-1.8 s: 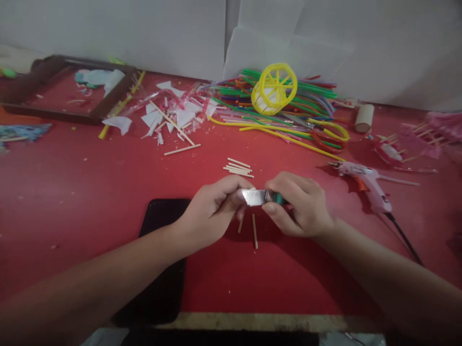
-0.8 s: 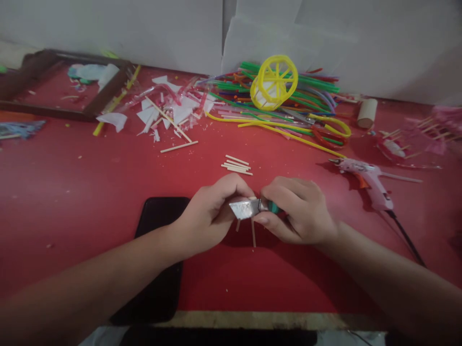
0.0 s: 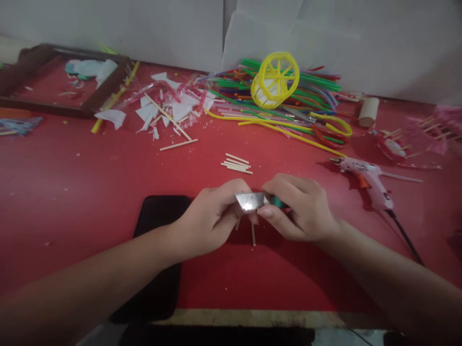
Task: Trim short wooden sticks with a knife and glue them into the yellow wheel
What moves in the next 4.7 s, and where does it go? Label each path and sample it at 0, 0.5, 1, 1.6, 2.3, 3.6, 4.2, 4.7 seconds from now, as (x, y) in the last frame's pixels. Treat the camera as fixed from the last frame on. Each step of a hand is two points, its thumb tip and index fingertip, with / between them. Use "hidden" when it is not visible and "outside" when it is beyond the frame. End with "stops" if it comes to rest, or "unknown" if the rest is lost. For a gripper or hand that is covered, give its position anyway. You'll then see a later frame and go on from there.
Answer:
utility knife with teal and black handle: (277, 202) (275, 209) (273, 208) (276, 213) (273, 206) (276, 206) (277, 202) (277, 200)
left hand: (236, 209)/(250, 213) (234, 210)/(250, 206) (237, 210)/(249, 206) (243, 211)/(250, 212) (252, 205)/(239, 196) (257, 210)/(245, 203) (262, 210)/(242, 200) (262, 206)/(242, 198)
right hand: (258, 215)/(265, 206) (257, 221)/(262, 208) (256, 222)/(263, 209) (259, 223)/(265, 212) (255, 216)/(263, 207) (255, 219)/(266, 211) (258, 210)/(267, 205) (255, 205)/(267, 204)

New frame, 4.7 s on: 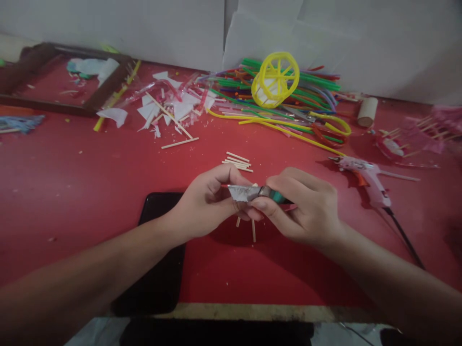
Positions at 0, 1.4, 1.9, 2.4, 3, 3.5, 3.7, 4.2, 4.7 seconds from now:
utility knife with teal and black handle: (277, 196) (273, 202) (273, 203) (276, 205) (289, 162) (284, 167) (287, 169) stops
short wooden stick: (253, 185) (249, 193) (252, 194) (253, 197) (247, 184) (240, 183) (243, 187) (255, 181) (262, 171)
short wooden stick: (238, 221) (238, 221) (238, 221) (238, 221) (238, 221) (238, 221) (238, 221) (238, 221) (246, 202)
left hand: (262, 201)/(243, 194) (252, 203)/(241, 195) (252, 206)/(245, 198) (248, 208)/(249, 201) (251, 188)/(246, 187) (248, 172)/(241, 167) (252, 176)/(244, 168) (240, 174)/(243, 178) (238, 203)/(233, 207)
right hand: (255, 201)/(268, 200) (253, 213)/(264, 208) (253, 215)/(265, 211) (255, 219)/(265, 214) (277, 164)/(279, 160) (269, 171)/(272, 153) (242, 217)/(245, 170) (251, 200)/(253, 165) (255, 190)/(262, 152)

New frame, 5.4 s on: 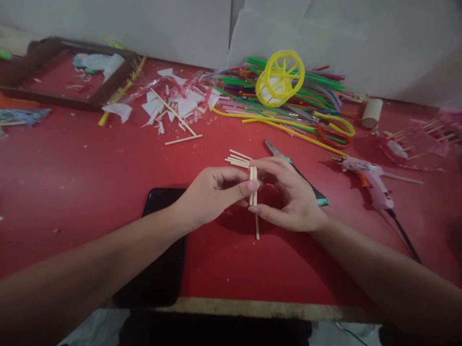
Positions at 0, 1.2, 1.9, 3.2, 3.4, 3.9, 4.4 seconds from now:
short wooden stick: (256, 185) (259, 195) (255, 196) (245, 175) (245, 174) (245, 175) (253, 191)
short wooden stick: (251, 185) (255, 195) (251, 196) (241, 176) (241, 175) (241, 175) (248, 191)
short wooden stick: (257, 225) (257, 225) (257, 225) (257, 225) (254, 223) (250, 221) (259, 195)
left hand: (265, 187)/(259, 192) (265, 197)/(258, 202) (264, 197)/(253, 194) (251, 172)/(242, 182) (249, 171)/(241, 181) (250, 171)/(242, 180) (262, 189)/(250, 191)
right hand: (251, 209)/(249, 165) (251, 213)/(252, 178) (248, 216)/(249, 178) (258, 240)/(258, 199) (258, 237)/(264, 211) (244, 239)/(252, 209) (254, 217)/(265, 182)

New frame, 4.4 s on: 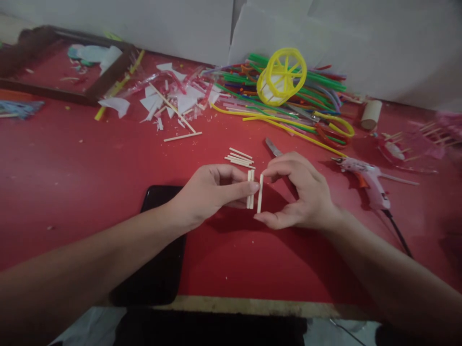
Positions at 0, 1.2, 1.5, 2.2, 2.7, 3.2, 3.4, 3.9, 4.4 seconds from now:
short wooden stick: (253, 189) (256, 197) (258, 197) (252, 194) (252, 194) (252, 194) (251, 194) (250, 190) (250, 186)
short wooden stick: (249, 189) (254, 197) (255, 197) (249, 194) (249, 194) (249, 194) (248, 194) (247, 190) (247, 186)
short wooden stick: (260, 194) (259, 197) (260, 198) (254, 195) (253, 194) (253, 194) (252, 194) (251, 191) (250, 186)
left hand: (262, 188)/(250, 189) (268, 203)/(256, 194) (268, 200)/(262, 187) (265, 197)/(253, 187) (266, 199)/(254, 190) (264, 198)/(254, 188) (265, 197)/(254, 188) (263, 192)/(250, 184) (262, 188)/(258, 179)
right hand: (253, 216)/(265, 180) (249, 213)/(251, 181) (248, 212)/(251, 179) (247, 214)/(252, 167) (247, 213)/(259, 164) (247, 212)/(253, 171) (247, 213)/(251, 171) (250, 207)/(254, 172) (253, 198)/(256, 173)

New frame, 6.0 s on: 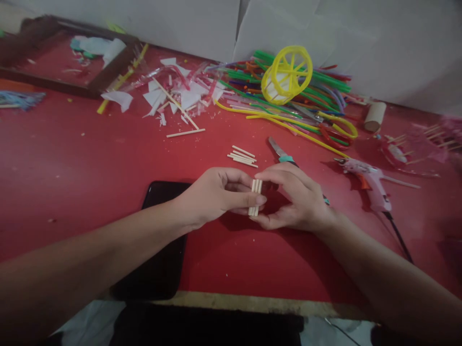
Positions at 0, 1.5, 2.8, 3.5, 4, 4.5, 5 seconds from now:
utility knife with teal and black handle: (292, 164) (305, 208) (312, 213) (315, 212) (314, 217) (308, 218) (303, 199)
short wooden stick: (256, 197) (256, 206) (258, 210) (260, 211) (262, 219) (260, 219) (260, 207)
short wooden stick: (253, 197) (252, 206) (255, 210) (257, 211) (259, 218) (257, 219) (257, 207)
short wooden stick: (258, 198) (258, 210) (262, 214) (264, 216) (264, 223) (263, 223) (264, 209)
left hand: (272, 203)/(259, 196) (268, 210)/(266, 201) (267, 221)/(268, 209) (273, 219)/(269, 213) (275, 224)/(269, 220) (272, 227)/(266, 223) (275, 212)/(264, 202)
right hand: (254, 216)/(255, 181) (308, 213)/(281, 193) (318, 223)/(288, 202) (319, 222)/(289, 204) (320, 225)/(289, 207) (314, 229)/(283, 209) (260, 238)/(274, 182)

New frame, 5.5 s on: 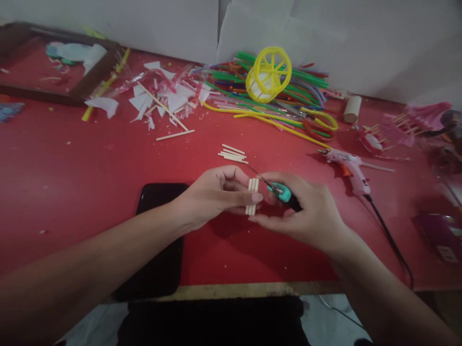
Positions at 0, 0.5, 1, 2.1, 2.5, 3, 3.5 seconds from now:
utility knife with teal and black handle: (284, 194) (292, 191) (309, 197) (295, 191) (284, 189) (274, 195) (274, 196)
short wooden stick: (252, 197) (252, 186) (249, 184) (255, 178) (248, 176) (255, 178) (257, 180)
short wooden stick: (249, 197) (249, 185) (247, 183) (252, 177) hidden hidden hidden
short wooden stick: (256, 197) (270, 186) (263, 200) (263, 200) (263, 200) hidden hidden
left hand: (264, 198)/(249, 189) (254, 194)/(253, 189) (253, 191)/(248, 190) (261, 185)/(254, 176) (253, 175)/(251, 178) (251, 189)/(255, 182) (255, 191)/(255, 187)
right hand: (255, 214)/(260, 181) (269, 201)/(274, 175) (282, 198)/(279, 182) (271, 201)/(279, 181) (265, 197)/(271, 184) (258, 200)/(261, 188) (258, 199)/(261, 188)

